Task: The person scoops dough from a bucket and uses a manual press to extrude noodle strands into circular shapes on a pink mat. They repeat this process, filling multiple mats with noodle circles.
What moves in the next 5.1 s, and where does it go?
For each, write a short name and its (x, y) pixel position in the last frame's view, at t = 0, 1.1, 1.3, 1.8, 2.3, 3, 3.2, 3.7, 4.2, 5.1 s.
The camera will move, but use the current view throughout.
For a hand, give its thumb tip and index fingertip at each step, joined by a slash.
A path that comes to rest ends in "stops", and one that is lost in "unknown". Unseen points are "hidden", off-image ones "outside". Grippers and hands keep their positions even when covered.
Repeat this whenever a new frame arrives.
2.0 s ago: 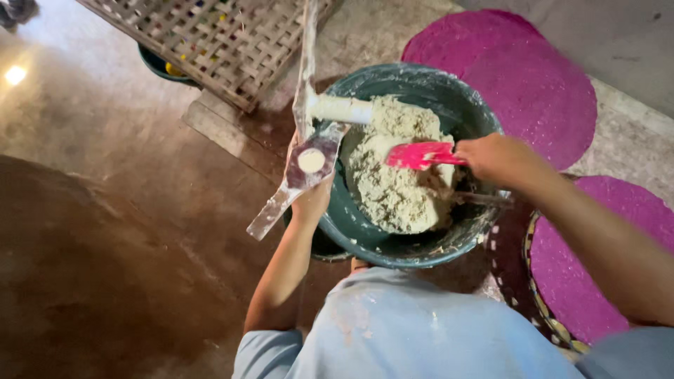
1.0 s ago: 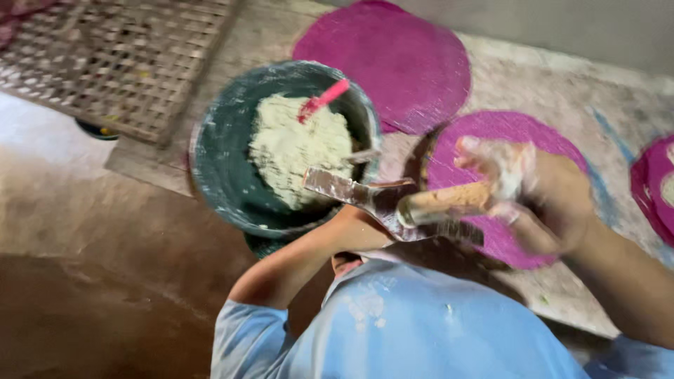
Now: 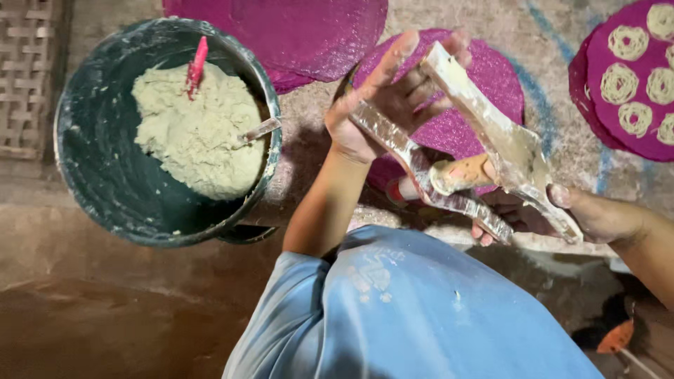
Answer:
press barrel with two flat handles: (430, 177) (424, 174) (425, 153) (427, 144) (433, 130) (406, 125) (398, 126) (408, 118) (403, 92) (400, 75)
wooden press plunger with handles: (503, 153) (466, 152) (462, 134) (466, 125) (476, 117) (436, 98) (422, 102) (433, 91) (432, 74) (420, 54)
left hand: (351, 97)/(413, 36) (353, 101)/(372, 71) (341, 77)/(364, 59) (348, 73)/(378, 52) (382, 150)/(378, 119) (322, 44)/(347, 30) (314, 51)/(333, 45) (316, 41)/(335, 39) (349, 72)/(367, 64) outside
right hand: (523, 200)/(507, 186) (520, 178)/(516, 188) (511, 165)/(508, 181) (520, 156)/(516, 171) (525, 152)/(487, 166) (483, 124)/(474, 151) (468, 121)/(457, 157) (473, 113)/(469, 146) (470, 92)/(456, 112) (461, 73)/(457, 100)

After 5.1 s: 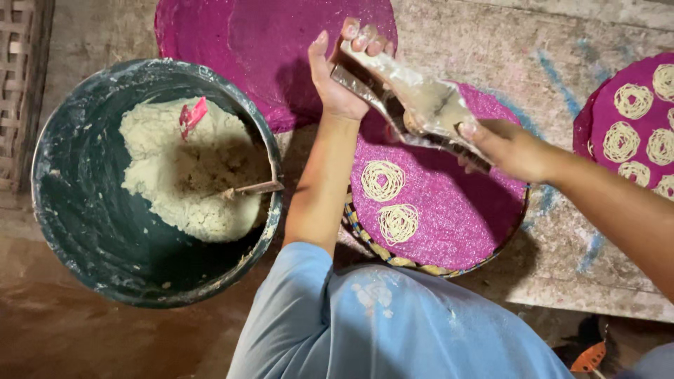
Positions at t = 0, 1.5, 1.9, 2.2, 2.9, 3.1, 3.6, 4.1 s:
press barrel with two flat handles: (408, 124) (443, 87) (460, 107) (445, 111) (470, 87) (466, 96) (490, 73) (432, 145)
wooden press plunger with handles: (430, 105) (477, 75) (486, 88) (468, 94) (497, 72) (493, 83) (521, 62) (454, 131)
left hand: (322, 34)/(347, 42) (377, 116)/(371, 82) (385, 5)/(409, 25) (383, 14)/(398, 34) outside/(431, 7) (427, 34)/(442, 34) (431, 65)/(427, 57) (361, 60)/(381, 85)
right hand: (470, 127)/(462, 146) (517, 103)/(493, 125) (517, 111)/(514, 118) (495, 113)/(489, 138) (524, 94)/(528, 101) (524, 99)/(515, 123) (543, 93)/(529, 123) (480, 151)/(479, 160)

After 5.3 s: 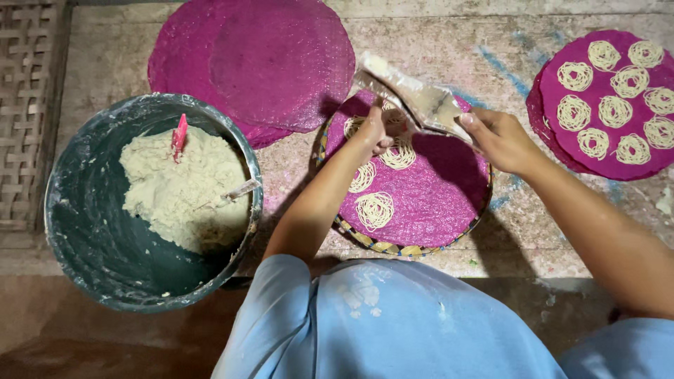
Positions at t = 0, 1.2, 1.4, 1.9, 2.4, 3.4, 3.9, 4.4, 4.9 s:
press barrel with two flat handles: (413, 120) (425, 140) (310, 201) (189, 340) (129, 261) (107, 235) (95, 230) (169, 224) (144, 215)
wooden press plunger with handles: (432, 105) (449, 128) (329, 187) (197, 361) (215, 218) (82, 165) (66, 162) (192, 164) (139, 138)
wooden dough scooping stick: (237, 193) (237, 193) (237, 193) (237, 193) hidden hidden (224, 229) (226, 182) (182, 174)
left hand: (379, 98)/(401, 111) (83, 352)/(99, 296) (208, 317)/(120, 271) (208, 331)/(222, 307) (117, 285)/(151, 262) (130, 217)/(116, 205) (118, 211)/(84, 197) (185, 224)/(166, 191) (168, 203)/(129, 178)
right hand: (463, 118)/(469, 135) (470, 171)/(440, 165) (356, 236)/(352, 210) (226, 339)/(230, 295) (258, 186)/(235, 175) (221, 201)/(202, 184) (236, 230)/(233, 225) (228, 195)/(246, 182) (203, 199)/(189, 176)

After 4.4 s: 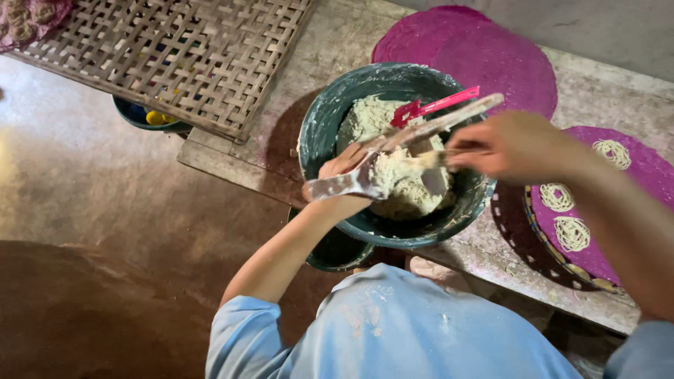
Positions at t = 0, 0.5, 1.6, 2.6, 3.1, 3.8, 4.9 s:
press barrel with two flat handles: (366, 177) (359, 160) (382, 173) (379, 165) (376, 161) (339, 138) (551, 250)
wooden press plunger with handles: (421, 133) (399, 95) (450, 142) (439, 127) (442, 115) (371, 64) outside
wooden dough scooping stick: (437, 159) (425, 136) (410, 181) (416, 171) (413, 163) (412, 170) (444, 177)
left hand: (380, 182)/(382, 147) (382, 157)/(367, 124) (414, 195)/(413, 164) (389, 148)/(398, 130) (397, 173)/(395, 136) (364, 128)/(356, 98) (560, 269)/(574, 243)
right hand: (462, 167)/(465, 164) (455, 160)/(446, 137) (438, 186)/(434, 177) (433, 167)/(424, 163) (452, 156)/(442, 153) (433, 186)/(421, 164) outside

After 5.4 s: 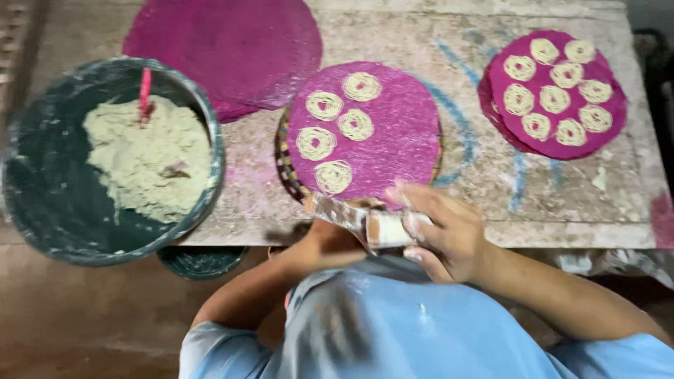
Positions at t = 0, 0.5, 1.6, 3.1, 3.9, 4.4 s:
press barrel with two flat handles: (353, 221) (396, 154) (365, 184) (352, 156) (399, 167) (398, 150)
wooden press plunger with handles: (398, 228) (454, 152) (403, 158) (382, 144) (427, 149) (423, 135)
left hand: (397, 246)/(410, 217) (311, 177)/(273, 137) (301, 124)/(324, 88) (313, 140)/(335, 142) (333, 95)/(354, 86) (339, 77)/(352, 81)
right hand: (399, 248)/(398, 212) (463, 236)/(419, 206) (445, 187)/(416, 205) (418, 163)/(404, 175) (467, 178)/(458, 212) (455, 160)/(457, 193)

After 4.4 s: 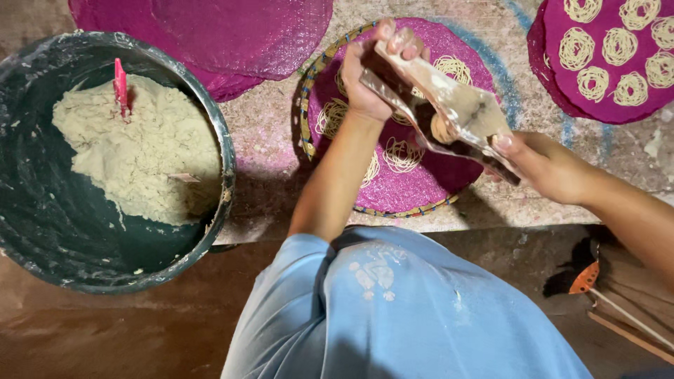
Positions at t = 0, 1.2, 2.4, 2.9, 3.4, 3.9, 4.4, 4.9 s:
press barrel with two flat handles: (434, 128) (437, 130) (421, 167) (410, 151) (453, 175) (456, 157) (460, 147) (461, 129)
wooden press plunger with handles: (465, 111) (473, 121) (448, 152) (437, 142) (484, 161) (484, 147) (488, 135) (487, 118)
left hand: (364, 38)/(380, 45) (385, 136)/(383, 102) (333, 94)/(358, 107) (363, 149)/(369, 135) (368, 83)/(406, 97) (382, 76)/(401, 100) (388, 66)/(407, 87) (423, 116)/(427, 105)
right hand: (500, 139)/(493, 170) (514, 154)/(486, 164) (482, 170)/(486, 177) (477, 165)/(463, 166) (520, 176)/(499, 212) (514, 162)/(519, 155) (522, 153)/(533, 144) (524, 148)/(517, 143)

